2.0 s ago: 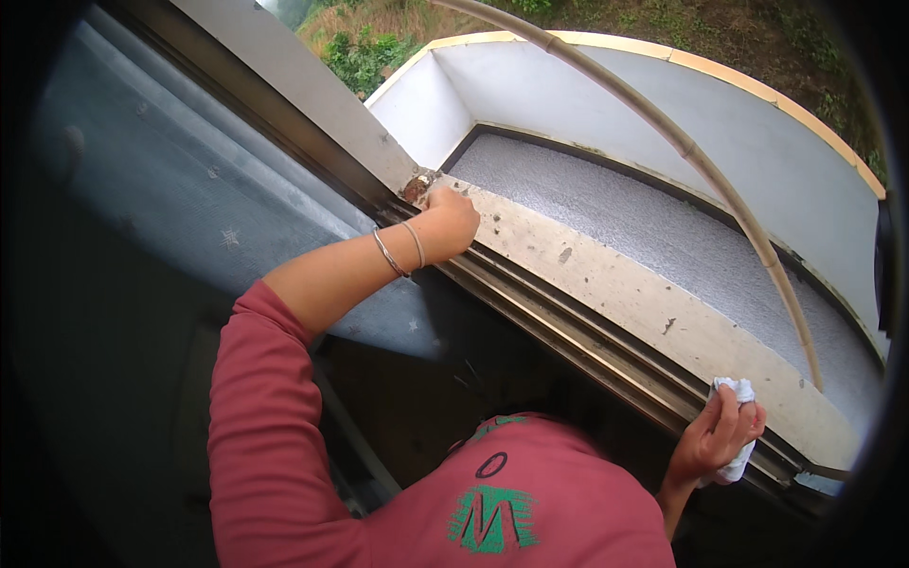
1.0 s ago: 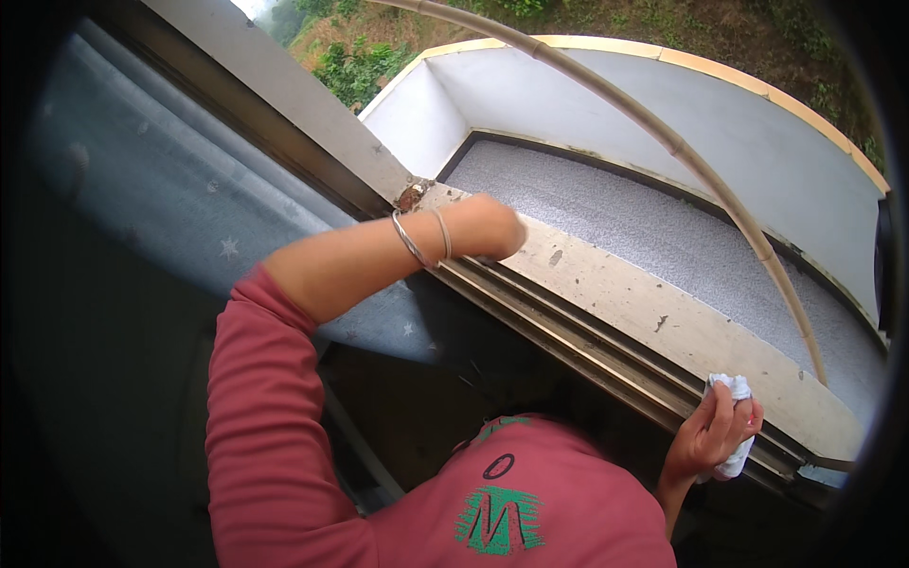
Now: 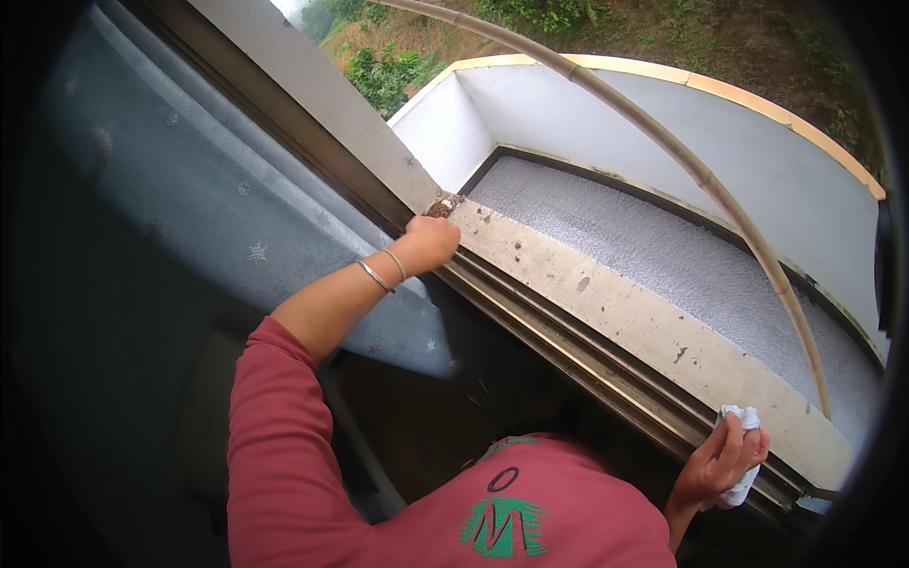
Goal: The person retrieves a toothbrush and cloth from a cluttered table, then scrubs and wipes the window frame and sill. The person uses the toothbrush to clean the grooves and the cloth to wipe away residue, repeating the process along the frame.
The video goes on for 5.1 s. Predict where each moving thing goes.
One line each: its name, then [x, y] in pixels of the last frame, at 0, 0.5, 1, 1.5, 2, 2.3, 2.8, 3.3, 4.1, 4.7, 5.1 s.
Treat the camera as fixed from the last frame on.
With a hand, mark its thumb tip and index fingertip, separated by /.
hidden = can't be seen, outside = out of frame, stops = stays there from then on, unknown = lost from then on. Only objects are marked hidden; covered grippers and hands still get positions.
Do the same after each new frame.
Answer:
white toothbrush: hidden [405, 225] [445, 247] [492, 273] [526, 297] [551, 315] [590, 344] [611, 361] [606, 309] [713, 489] [701, 538]
white cloth with colorful print: [740, 452] [740, 455] [739, 448] [741, 450] [739, 451] [739, 452] [737, 447] [742, 444] [677, 560] [672, 558] [662, 564]
left hand: [443, 245]/[440, 245] [390, 219]/[385, 228] [419, 234]/[417, 234] [472, 246]/[464, 249] [398, 242]/[395, 244] [475, 306]/[472, 300] [541, 327]/[570, 329] [573, 342]/[601, 355] [559, 270]/[585, 273] [660, 532]/[672, 516] [670, 553]/[684, 543]
right hand: [731, 422]/[736, 418] [732, 422]/[737, 416] [731, 426]/[737, 420] [734, 425]/[740, 420] [731, 425]/[737, 420] [731, 420]/[736, 418] [732, 422]/[738, 420] [741, 416]/[746, 411] outside [686, 567]/[700, 567] outside

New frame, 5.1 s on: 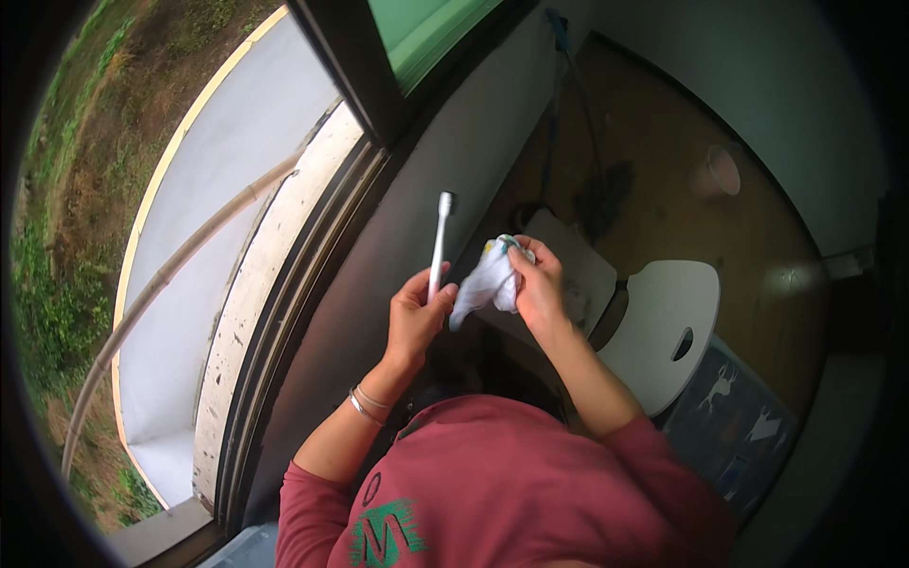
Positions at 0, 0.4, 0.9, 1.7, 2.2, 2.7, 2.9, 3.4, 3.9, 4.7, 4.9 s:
white toothbrush: [439, 250] [544, 286] [527, 287] [532, 281] [532, 281] [532, 281] [532, 281] hidden hidden hidden hidden
white cloth with colorful print: [490, 277] [538, 314] [550, 376] [557, 383] [558, 341] [513, 353] [461, 334] [468, 320] [471, 284] [289, 335] [289, 337]
gray and yellow rag: hidden [578, 296] [578, 296] [571, 305] [342, 327] [354, 236] [271, 387] [335, 259] [259, 328] [215, 521] [220, 550]
left hand: [452, 287]/[449, 269] [528, 322]/[524, 319] [514, 309]/[509, 310] [566, 317]/[577, 301] [346, 340]/[301, 289] [338, 221]/[345, 205] [283, 350]/[280, 321] [337, 263]/[335, 227] [279, 311]/[267, 289] [224, 514]/[211, 502] [218, 534]/[210, 527]
right hand: [510, 246]/[512, 237] [550, 304]/[556, 293] [570, 370]/[574, 367] [574, 389]/[578, 386] [571, 335]/[577, 327] [518, 336]/[525, 325] [485, 328]/[491, 318] [473, 308]/[477, 298] [476, 269]/[478, 259] [273, 305]/[260, 305] [274, 307]/[261, 307]

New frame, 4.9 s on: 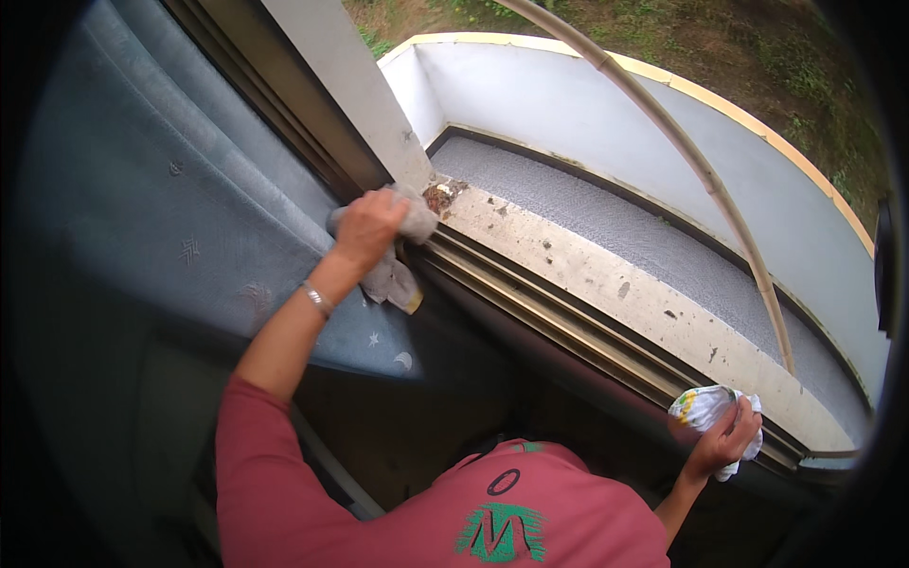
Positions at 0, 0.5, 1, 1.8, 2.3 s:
white cloth with colorful print: [713, 416] [747, 435] [722, 415] [714, 438] [727, 419]
gray and yellow rag: [392, 239] [646, 396] [417, 235] [477, 288] [640, 321]
left hand: [399, 217]/[409, 205] [694, 401]/[708, 388] [387, 233]/[390, 206] [491, 297]/[480, 277] [611, 278]/[625, 255]
right hand: [739, 406]/[746, 399] [734, 415]/[743, 406] [764, 412]/[771, 407] [757, 440]/[765, 436] [766, 410]/[773, 404]

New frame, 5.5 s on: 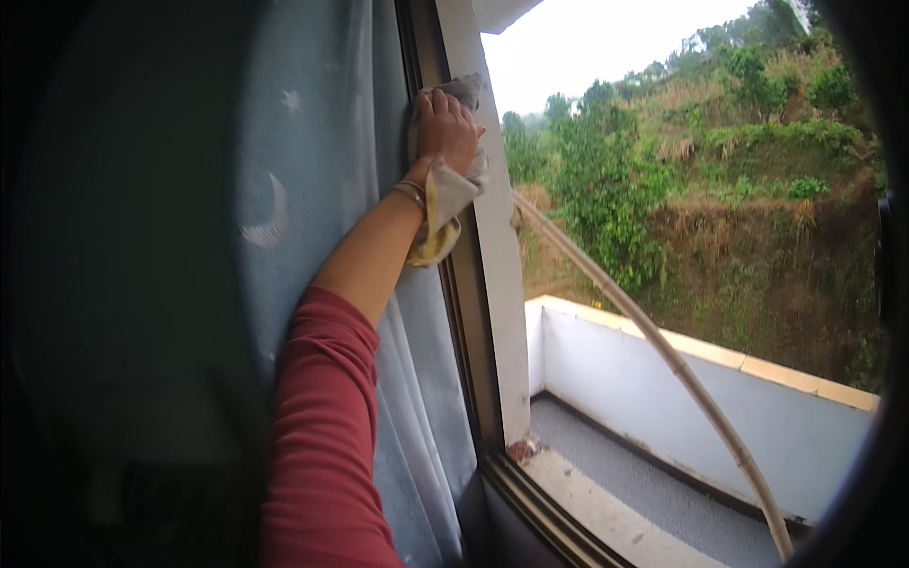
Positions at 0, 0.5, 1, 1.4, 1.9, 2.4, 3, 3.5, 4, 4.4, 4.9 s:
gray and yellow rag: [447, 170] [480, 441] [460, 350] [471, 452] outside [559, 493] [564, 506] outside outside stops
left hand: [471, 128]/[453, 104] [486, 444]/[483, 434] [473, 301]/[463, 305] [497, 458]/[487, 459] outside [529, 430]/[537, 433] [578, 502]/[561, 501] outside outside unknown

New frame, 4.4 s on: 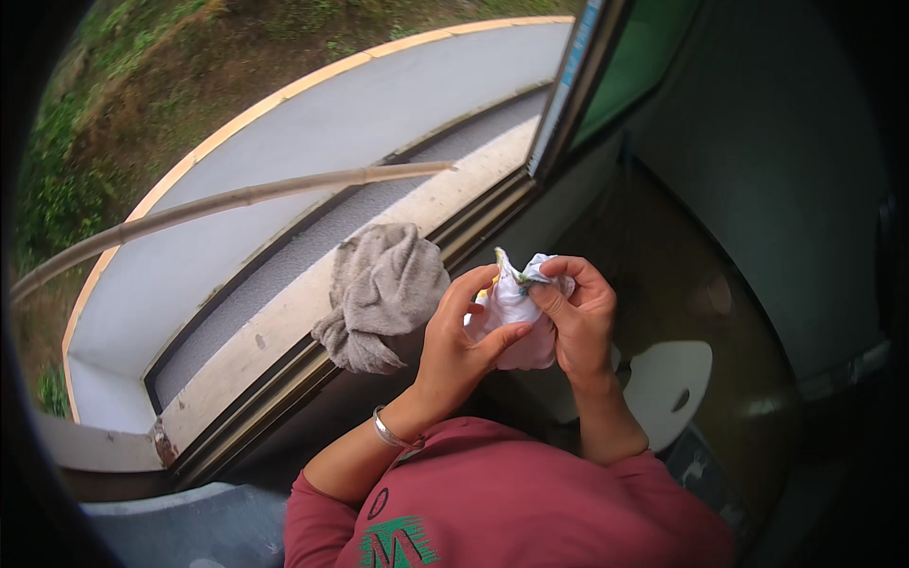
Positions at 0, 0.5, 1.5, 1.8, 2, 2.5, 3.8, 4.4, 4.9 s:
white cloth with colorful print: [520, 308] [580, 377] [599, 342] [591, 342] [581, 342] [571, 345] [579, 359] [576, 361] [553, 342]
left hand: [523, 328]/[495, 274] [585, 355]/[582, 332] [578, 351]/[577, 342] [557, 353]/[560, 343] [551, 329]/[545, 321] [544, 307]/[552, 295] [574, 348]/[579, 341] [569, 350]/[574, 342] [528, 319]/[531, 291]
right hand: [536, 285]/[546, 265] [600, 349]/[602, 339] [614, 347]/[621, 324] [619, 345]/[622, 321] [605, 355]/[614, 321] [613, 365]/[628, 324] [595, 345]/[604, 323] [592, 346]/[599, 325] [600, 347]/[604, 324]

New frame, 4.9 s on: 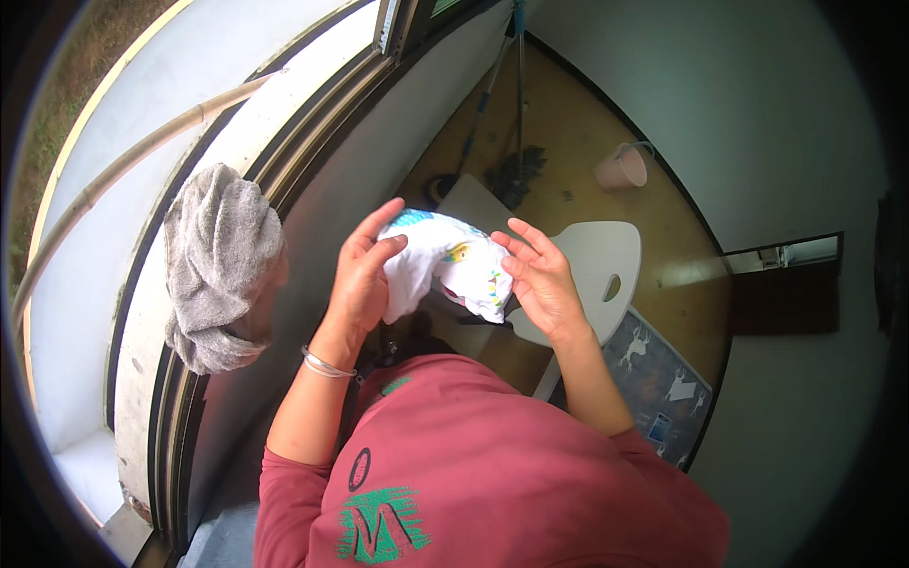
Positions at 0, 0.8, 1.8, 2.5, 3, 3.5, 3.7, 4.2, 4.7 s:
white cloth with colorful print: [445, 263] [434, 227] [464, 217] [525, 295] [498, 236] [468, 238] [464, 261] [501, 221] [484, 221]
left hand: [404, 242]/[404, 201] [439, 211]/[464, 146] [435, 94]/[455, 85] [476, 262]/[511, 229] [450, 242]/[460, 228] [442, 240]/[453, 227] [472, 244]/[459, 221] [479, 243]/[473, 214] [465, 264]/[478, 250]
right hand: [507, 260]/[509, 226] [487, 244]/[517, 201] [491, 325]/[484, 303] [542, 299]/[536, 280] [548, 195]/[547, 187] [474, 265]/[472, 234] [490, 278]/[480, 251] [508, 249]/[506, 222] [525, 236]/[508, 217]

